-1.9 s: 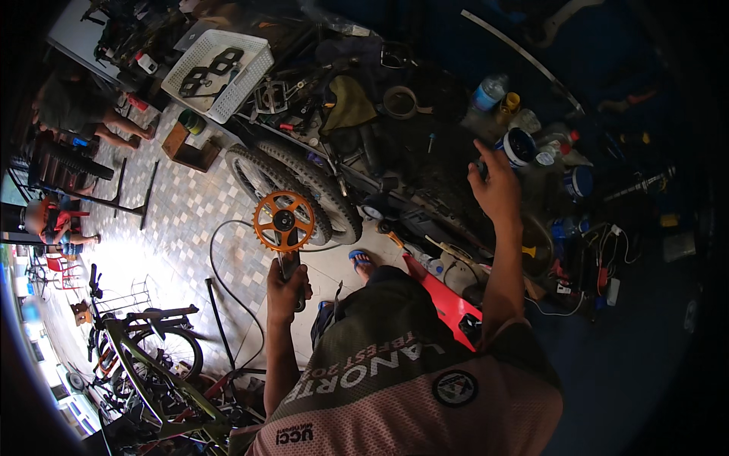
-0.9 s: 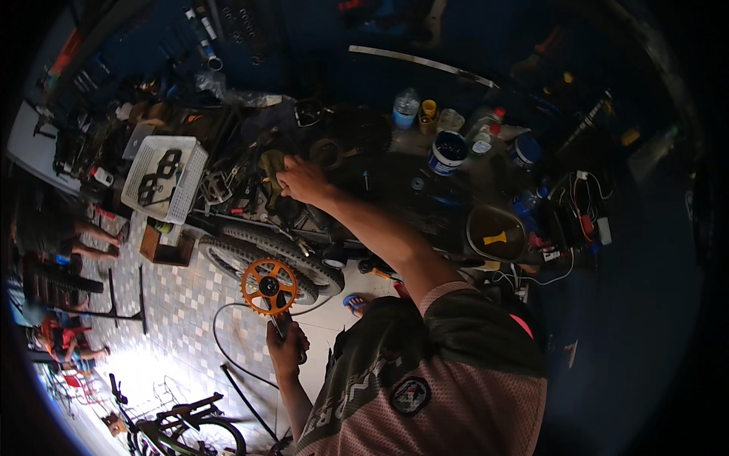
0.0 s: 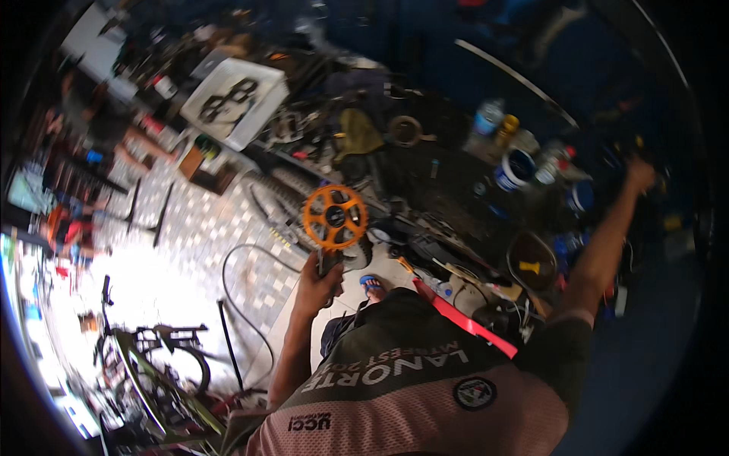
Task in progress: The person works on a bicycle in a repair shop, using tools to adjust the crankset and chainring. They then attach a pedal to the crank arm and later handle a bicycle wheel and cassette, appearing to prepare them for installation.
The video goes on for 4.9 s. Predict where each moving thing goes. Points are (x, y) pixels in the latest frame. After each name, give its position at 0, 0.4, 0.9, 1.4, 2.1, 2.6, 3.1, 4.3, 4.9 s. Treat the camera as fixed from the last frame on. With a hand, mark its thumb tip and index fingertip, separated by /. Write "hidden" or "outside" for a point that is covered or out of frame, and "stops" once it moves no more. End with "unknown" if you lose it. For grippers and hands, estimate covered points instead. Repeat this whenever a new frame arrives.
black crank arm with orange chainring and pedal: (333, 231) (306, 230) (229, 319) (270, 418) (269, 436) (243, 431) (241, 434) (236, 439) (237, 440)
blue T-handle hex wrench: hidden (610, 166) (322, 229) (299, 334) (269, 390) (231, 384) (227, 380) (244, 387) (258, 396)
left hand: (340, 266)/(333, 257) (324, 260)/(322, 256) (235, 346)/(253, 336) (269, 419)/(272, 403) (270, 431)/(268, 423) (242, 426)/(245, 423) (235, 430)/(240, 427) (233, 437)/(232, 434) (237, 439)/(235, 437)
right hand: (628, 147)/(634, 149) (620, 148)/(618, 132) (325, 226)/(294, 208) (285, 346)/(289, 335) (271, 392)/(269, 386) (232, 384)/(230, 381) (225, 378)/(225, 375) (244, 388)/(241, 383) (259, 394)/(261, 388)

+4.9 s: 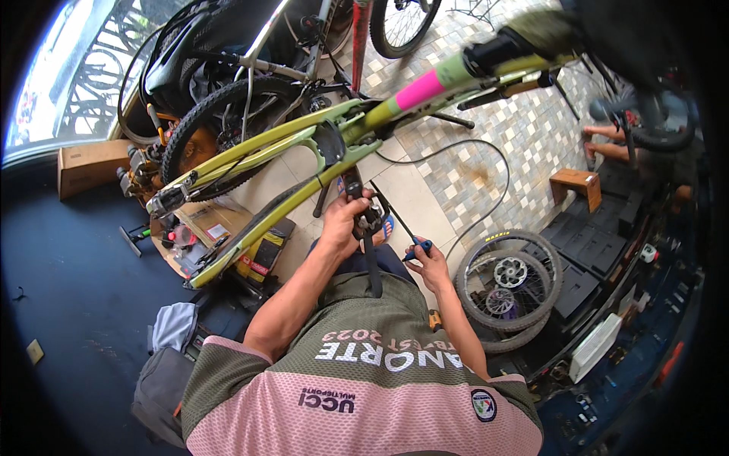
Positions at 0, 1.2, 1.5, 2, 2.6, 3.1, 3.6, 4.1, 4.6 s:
black crank arm with orange chainring and pedal: (358, 196) (348, 183) (354, 186) (361, 193) stops
blue T-handle hex wrench: (404, 226) (371, 221) (376, 223) (381, 232) (387, 236) (382, 233) stops
left hand: (364, 203)/(366, 195) (337, 173)/(341, 165) (346, 175)/(350, 167) (365, 189)/(371, 184) (373, 194)/(371, 184) (368, 192)/(370, 184) stops
right hand: (416, 247)/(415, 239) (375, 243)/(378, 231) (378, 241)/(382, 227) (380, 239)/(383, 226) (393, 243)/(390, 233) (391, 239)/(385, 233) (389, 243)/(383, 235) (389, 235)/(382, 235) (389, 242)/(385, 233)

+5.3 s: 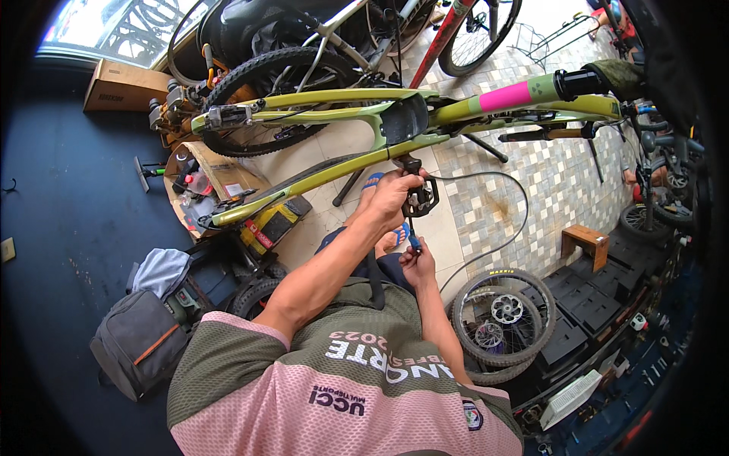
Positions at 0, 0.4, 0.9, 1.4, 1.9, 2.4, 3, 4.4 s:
blue T-handle hex wrench: (412, 234) (417, 232) (412, 232) (413, 242) (422, 261) (422, 258) (423, 255) (421, 251)
left hand: (419, 178)/(423, 173) (421, 179)/(425, 173) (419, 180)/(422, 174) (424, 187)/(424, 179) stops
right hand: (417, 239)/(413, 229) (419, 240)/(415, 231) (419, 241)/(416, 230) (411, 243)/(413, 236) (411, 256)/(414, 247) (416, 247)/(414, 241) (418, 244)/(416, 238) (419, 247)/(413, 243)

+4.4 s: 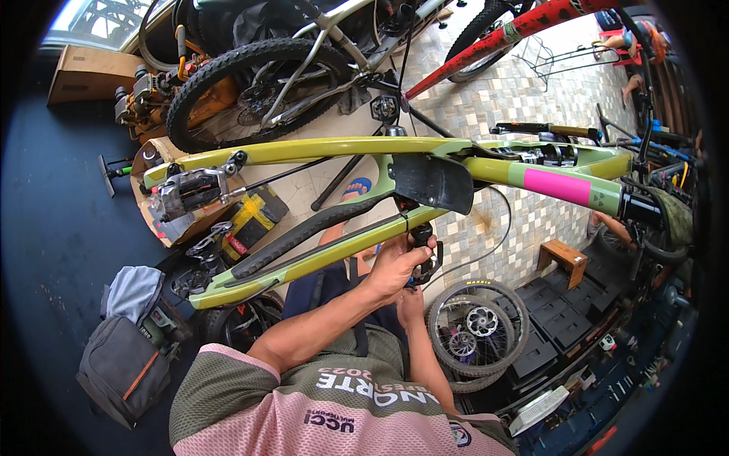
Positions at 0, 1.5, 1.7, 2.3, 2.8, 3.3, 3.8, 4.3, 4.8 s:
black crank arm with orange chainring and pedal: (423, 241) (412, 246) (404, 251) (409, 249) (420, 226) (364, 202) (354, 186) (349, 163) (360, 170)
blue T-handle hex wrench: (410, 283) hidden hidden (399, 269) (399, 261) (399, 235) (396, 236) (389, 216) (389, 249)
left hand: (430, 251)/(432, 228) (417, 250)/(422, 232) (406, 252)/(410, 233) (401, 261)/(425, 227) (434, 247)/(433, 225) (346, 239)/(339, 225) (341, 216)/(330, 205) (337, 191)/(334, 191) (344, 194)/(335, 199)
right hand: (408, 279)/(402, 274) (425, 269)/(409, 273) (423, 266)/(405, 268) (387, 278)/(408, 262) (399, 250)/(396, 262) (409, 248)/(395, 261) (404, 248)/(394, 260) (392, 225)/(386, 223) (384, 259)/(382, 259)

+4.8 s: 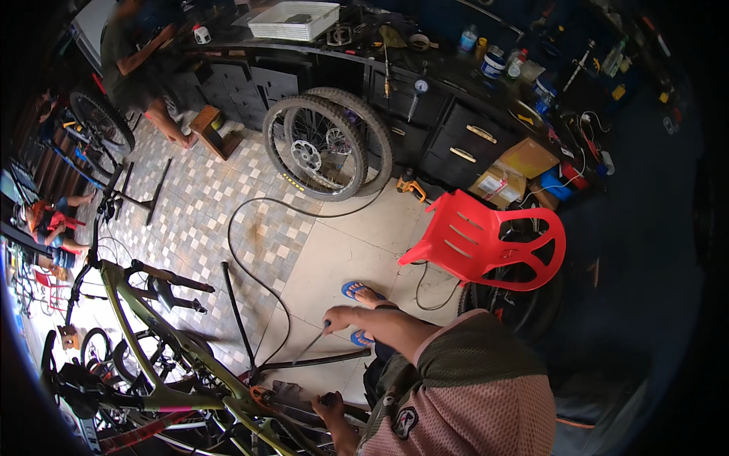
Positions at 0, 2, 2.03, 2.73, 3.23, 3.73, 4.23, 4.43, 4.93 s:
black crank arm with orange chainring and pedal: (292, 400) (300, 407) (299, 409) (282, 393) (313, 409) (288, 353) (326, 401) (329, 400) (332, 394)
blue T-handle hex wrench: (316, 339) (295, 252) (290, 257) (228, 306) (237, 341) (236, 291) (266, 360) stops
left hand: (314, 393)/(322, 394) (319, 415)/(320, 410) (318, 417)/(317, 411) (285, 391)/(283, 385) (309, 404)/(312, 400) (284, 348)/(289, 352) (326, 405)/(331, 404) (329, 402)/(336, 402) (333, 395)/(336, 399)
right hand: (323, 337)/(329, 330) (306, 263)/(284, 252) (301, 267)/(277, 256) (222, 324)/(229, 316) (236, 336)/(234, 333) (238, 289)/(237, 285) (275, 362)/(273, 364) stops

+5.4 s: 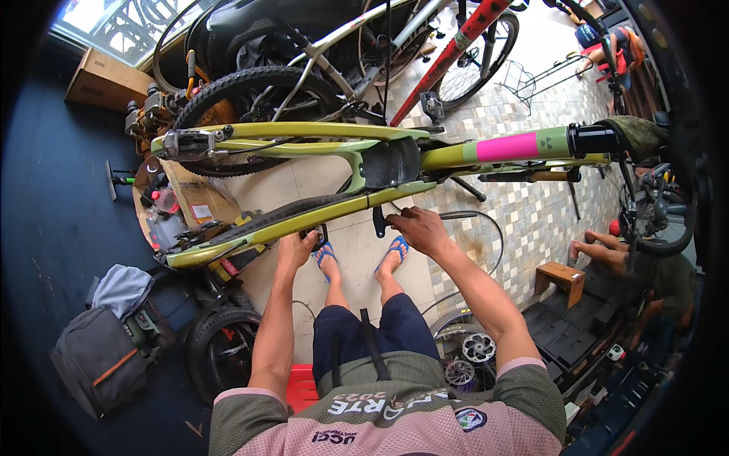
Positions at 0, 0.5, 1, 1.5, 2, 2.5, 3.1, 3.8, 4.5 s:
black crank arm with orange chainring and pedal: (316, 231) (321, 236) (327, 242) (329, 244) (330, 240) (332, 236) (321, 242) (319, 243) (323, 232)
blue T-handle hex wrench: (406, 218) (410, 222) (435, 216) (422, 223) (409, 230) (397, 235) (407, 225) (408, 223) (399, 214)
left hand: (315, 233)/(306, 221) (339, 215)/(338, 208) (346, 221)/(339, 218) (349, 226)/(343, 222) (351, 223)/(345, 220) (354, 218)/(347, 215) (337, 215)/(334, 214) (336, 220)/(333, 216) (322, 225)/(321, 229)
right hand: (396, 227)/(394, 222) (435, 204)/(452, 217) (442, 208)/(449, 213) (442, 217)/(444, 209) (444, 205)/(443, 198) (438, 201)/(435, 195) (439, 199)/(441, 200) (436, 193)/(441, 188) (373, 221)/(386, 218)

